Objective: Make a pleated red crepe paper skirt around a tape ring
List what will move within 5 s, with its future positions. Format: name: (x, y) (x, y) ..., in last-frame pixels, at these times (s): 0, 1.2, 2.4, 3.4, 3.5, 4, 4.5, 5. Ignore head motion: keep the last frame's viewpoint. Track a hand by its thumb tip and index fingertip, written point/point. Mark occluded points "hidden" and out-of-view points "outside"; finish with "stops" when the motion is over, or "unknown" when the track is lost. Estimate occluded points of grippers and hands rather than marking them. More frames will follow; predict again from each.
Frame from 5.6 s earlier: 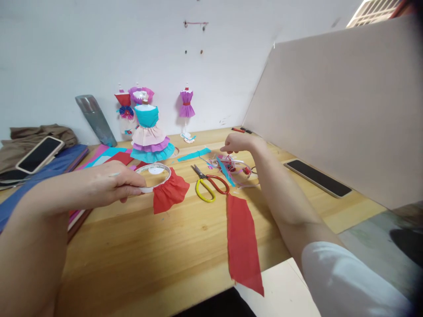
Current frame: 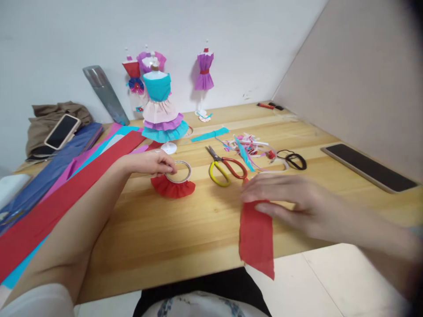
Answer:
white tape ring with red pleated crepe paper: (176, 180) (190, 162) (153, 137) (158, 154) (156, 155) (135, 148) (139, 151) (140, 153)
short red crepe paper strip: (256, 231) (256, 231) (214, 187) (200, 146) (201, 143) (184, 192) (185, 194) (187, 198)
left hand: (172, 172)/(173, 177) (189, 156)/(183, 164) (150, 129)/(143, 131) (159, 147)/(156, 156) (158, 148)/(154, 157) (133, 140)/(128, 150) (138, 145)/(132, 155) (138, 146)/(136, 153)
right hand: (247, 203)/(235, 205) (200, 175)/(219, 181) (199, 176)/(203, 173) (190, 131)/(197, 133) (192, 128)/(197, 132) (175, 200)/(175, 204) (172, 187)/(172, 186) (180, 188)/(180, 190)

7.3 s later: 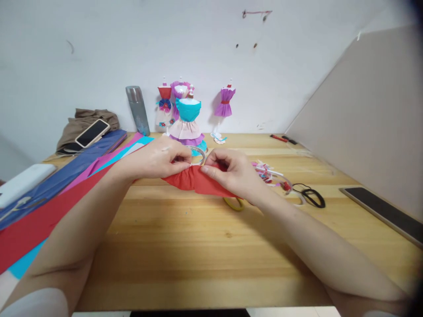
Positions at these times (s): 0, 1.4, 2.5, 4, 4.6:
short red crepe paper strip: (211, 184) (209, 185) (207, 191) (211, 186) (211, 187)
left hand: (184, 162)/(181, 170) (190, 165)/(183, 172) (193, 176)/(181, 183) (191, 166)/(188, 174) (189, 165)/(187, 173)
right hand: (201, 167)/(208, 172) (197, 169)/(205, 175) (199, 175)/(199, 178) (201, 170)/(200, 176) (202, 167)/(201, 172)

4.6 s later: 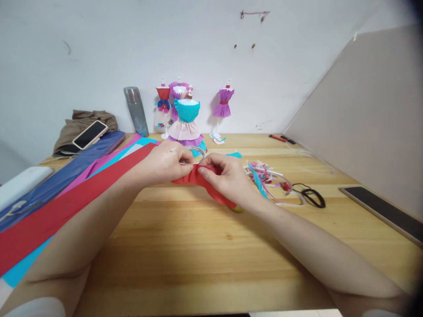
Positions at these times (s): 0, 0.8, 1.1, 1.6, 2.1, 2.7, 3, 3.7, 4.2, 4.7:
white tape ring with red pleated crepe paper: (192, 168) (193, 164) (192, 164) (196, 162) stops
short red crepe paper strip: (211, 188) (212, 179) (213, 184) (209, 186) stops
right hand: (202, 169)/(201, 174) (205, 175)/(212, 178) (200, 172)/(211, 178) (201, 169)/(205, 176) (202, 170)/(201, 174) (201, 167)/(202, 172) (202, 166)/(199, 171) (203, 167)/(202, 171) (201, 168)/(199, 173) (202, 167)/(206, 170)

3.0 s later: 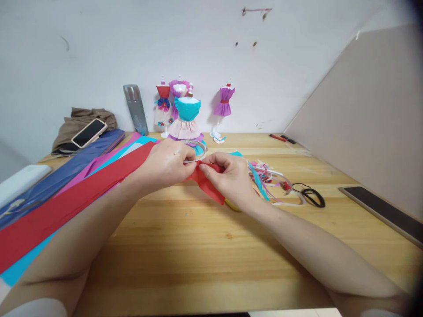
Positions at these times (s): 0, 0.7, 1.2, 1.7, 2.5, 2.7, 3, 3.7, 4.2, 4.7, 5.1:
white tape ring with red pleated crepe paper: (195, 158) (196, 158) (196, 158) (197, 159) (192, 167) (193, 165) stops
left hand: (189, 163)/(186, 171) (190, 163)/(186, 172) (191, 163)/(190, 172) (193, 163)/(187, 174) (190, 175)/(190, 183) unknown
right hand: (202, 165)/(199, 170) (203, 166)/(202, 170) (202, 167)/(199, 172) (202, 166)/(207, 169) (195, 173)/(201, 174) (197, 172)/(202, 173) (197, 171)/(199, 172) (200, 167)/(208, 170) (199, 172)/(205, 177) (201, 171)/(204, 175) (200, 168)/(209, 174)

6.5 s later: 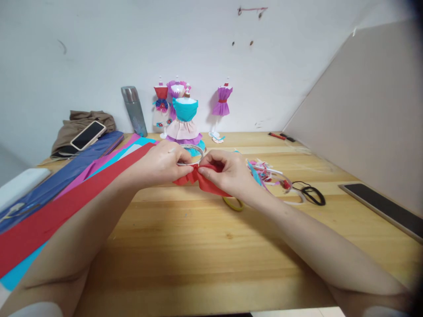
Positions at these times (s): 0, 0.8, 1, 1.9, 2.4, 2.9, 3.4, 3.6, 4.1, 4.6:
white tape ring with red pleated crepe paper: (192, 162) (177, 170) (181, 172) (188, 163) (186, 162) (189, 163) (191, 162) (191, 162) (192, 160) (190, 159)
short red crepe paper strip: (208, 183) (201, 163) (203, 165) (198, 180) (208, 179) (208, 176) (212, 184) (212, 185) (213, 187) (212, 182)
left hand: (188, 168)/(185, 177) (188, 162)/(185, 166) (192, 167)/(188, 171) (180, 169)/(180, 175) unknown
right hand: (201, 169)/(202, 172) (199, 175)/(192, 182) (203, 178)/(200, 187) (209, 150)/(198, 142) (201, 166)/(208, 170) (200, 172)/(200, 179) (199, 168)/(204, 174) (199, 166)/(209, 173) (198, 164)/(209, 170) (201, 165)/(208, 172)

